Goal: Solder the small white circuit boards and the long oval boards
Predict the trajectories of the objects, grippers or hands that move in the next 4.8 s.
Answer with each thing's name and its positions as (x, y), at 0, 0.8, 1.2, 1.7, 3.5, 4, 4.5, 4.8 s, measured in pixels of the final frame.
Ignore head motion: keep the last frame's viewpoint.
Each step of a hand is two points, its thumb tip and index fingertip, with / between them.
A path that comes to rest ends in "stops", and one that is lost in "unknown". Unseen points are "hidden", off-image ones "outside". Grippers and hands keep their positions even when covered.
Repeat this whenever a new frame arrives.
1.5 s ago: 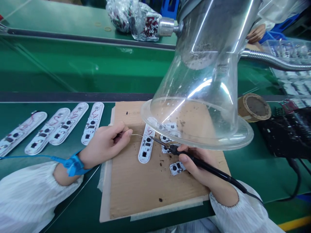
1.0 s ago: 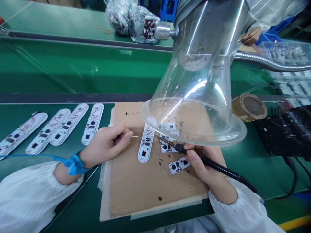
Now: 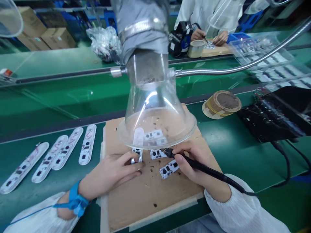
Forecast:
black soldering iron: (192, 163) (201, 162) (200, 156) (201, 158) (187, 134) (185, 137) (183, 141) (182, 141)
thin solder wire: (140, 171) hidden hidden hidden (133, 146) (134, 150) stops
long white oval board: (138, 146) (20, 105) stops
long white oval board: (87, 144) (87, 144) (86, 142) (135, 152) (145, 147) stops
left hand: (137, 170)/(142, 166) (89, 142)/(84, 141) (92, 143)/(86, 147) (136, 143)/(133, 147) (127, 146)/(125, 148) (129, 149)/(126, 151) (128, 149)/(126, 151) (127, 149)/(126, 152)
right hand: (174, 154)/(174, 154) (183, 149)/(180, 147) (185, 145)/(183, 143) (184, 144)/(182, 145) (176, 126)/(180, 135) unknown

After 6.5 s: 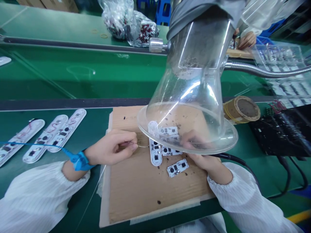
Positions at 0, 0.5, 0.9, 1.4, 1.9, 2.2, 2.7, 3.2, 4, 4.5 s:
black soldering iron: (195, 149) (202, 144) (205, 137) (211, 134) (230, 132) (221, 132) (222, 127) (225, 134) (223, 135) (225, 141)
thin solder wire: (141, 146) (141, 149) (152, 172) (150, 167) (112, 126) (94, 106) hidden hidden hidden hidden
long white oval board: (155, 143) (155, 143) (155, 143) (155, 143) (128, 69) (105, 54) stops
long white oval board: (67, 130) (67, 130) (67, 130) (67, 130) (67, 130) (67, 130) (72, 120) (81, 125) (74, 128) (144, 148)
left hand: (137, 145)/(131, 152) (134, 145)/(125, 153) (146, 168)/(147, 177) (144, 166)/(138, 173) (121, 85)/(122, 85) (78, 108)/(82, 113) (81, 116)/(83, 116) (84, 124)/(83, 122) (82, 124)/(72, 125) (149, 140)/(139, 141)
right hand: (184, 144)/(183, 147) (192, 135)/(194, 140) (199, 127)/(198, 133) (205, 123)/(203, 130) (221, 116)/(215, 121) (212, 118)/(207, 122) (213, 116)/(211, 118) (209, 121)/(204, 125) (223, 125)/(212, 128) (220, 132)/(211, 134)

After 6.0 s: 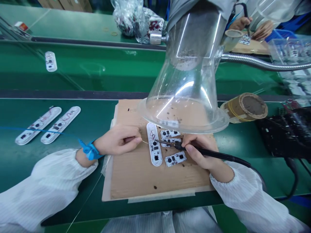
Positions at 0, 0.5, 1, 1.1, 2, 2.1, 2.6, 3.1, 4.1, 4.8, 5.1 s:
black soldering iron: (199, 151) (201, 151) (196, 151) (196, 151) (226, 136) (231, 138) (236, 136) (223, 128) (256, 133) (226, 122) (224, 120)
long white oval board: (154, 144) (154, 144) (154, 144) (154, 144) (151, 134) (143, 112) (11, 54) stops
left hand: (140, 137)/(132, 145) (138, 138)/(128, 146) (139, 139)/(130, 146) (139, 138)/(130, 146) (152, 155)/(152, 152) (143, 128)/(144, 126) (119, 98)/(121, 98) (120, 99)/(117, 93) (115, 103)/(114, 88) (108, 102)/(100, 85) (107, 101)/(98, 85)
right hand: (184, 143)/(184, 149) (187, 144)/(184, 147) (181, 144)/(180, 148) (180, 144)/(180, 147) (214, 121)/(208, 126) (219, 119)/(213, 123) (235, 121)/(219, 123) (221, 118)/(214, 118) (259, 125)/(256, 119) (224, 114)/(230, 108) (221, 112)/(225, 106)

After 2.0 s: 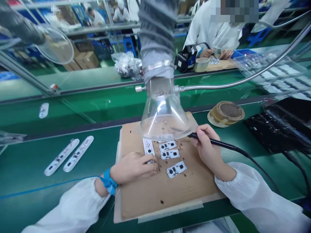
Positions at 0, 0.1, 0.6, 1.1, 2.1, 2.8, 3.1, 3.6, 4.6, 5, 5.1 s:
black soldering iron: (210, 140) (214, 141) (215, 139) (208, 134) (239, 134) (214, 129) (212, 127) (227, 138) (228, 138) (226, 142) (223, 144)
thin solder wire: hidden hidden hidden hidden hidden hidden hidden (99, 140) (107, 149) (117, 149) (120, 150)
long white oval board: (149, 148) (141, 132) (55, 110) stops
long white oval board: (79, 153) (79, 153) (79, 153) (79, 153) (79, 153) (79, 153) (79, 153) (79, 153) (98, 147) (141, 154) (142, 154)
left hand: (154, 170)/(154, 167) (143, 146)/(145, 144) (122, 124)/(123, 124) (122, 124)/(120, 120) (119, 128)/(118, 117) (114, 128)/(107, 117) (113, 128)/(106, 117) (94, 140)/(90, 129) (100, 146)/(100, 140) (143, 139)/(146, 132) unknown
right hand: (197, 129)/(195, 135) (200, 127)/(198, 132) (208, 127)/(201, 130) (202, 126)/(198, 127) (236, 127)/(234, 122) (208, 122)/(211, 116) (206, 121)/(208, 116) (218, 125)/(214, 121) (213, 128)/(210, 128) (208, 134)/(206, 133) (205, 135)/(203, 135)

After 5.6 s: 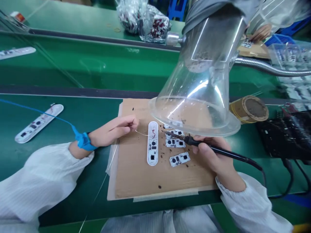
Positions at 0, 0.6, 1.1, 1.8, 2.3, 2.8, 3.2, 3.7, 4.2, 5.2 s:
black soldering iron: (211, 148) (200, 155) (201, 157) (197, 157) (196, 157) (202, 154) stops
thin solder wire: (140, 133) (145, 140) (146, 140) (143, 140) (143, 138) (144, 138) (144, 137) stops
left hand: (135, 129)/(130, 133) (139, 139)/(135, 143) (140, 139)/(136, 143) (137, 138)/(132, 142) (138, 138)/(134, 141) (137, 138)/(135, 141) (139, 137)/(135, 140) (139, 137)/(136, 141) (140, 137)/(136, 141) (140, 135)/(138, 140)
right hand: (197, 144)/(194, 140) (186, 151)/(185, 150) (184, 152)/(184, 152) (180, 152)/(179, 151) (179, 151)/(179, 150) (189, 148)/(186, 148) (189, 148)/(187, 148) (189, 146)/(187, 147) (188, 145)/(186, 146) (187, 144)/(186, 144)

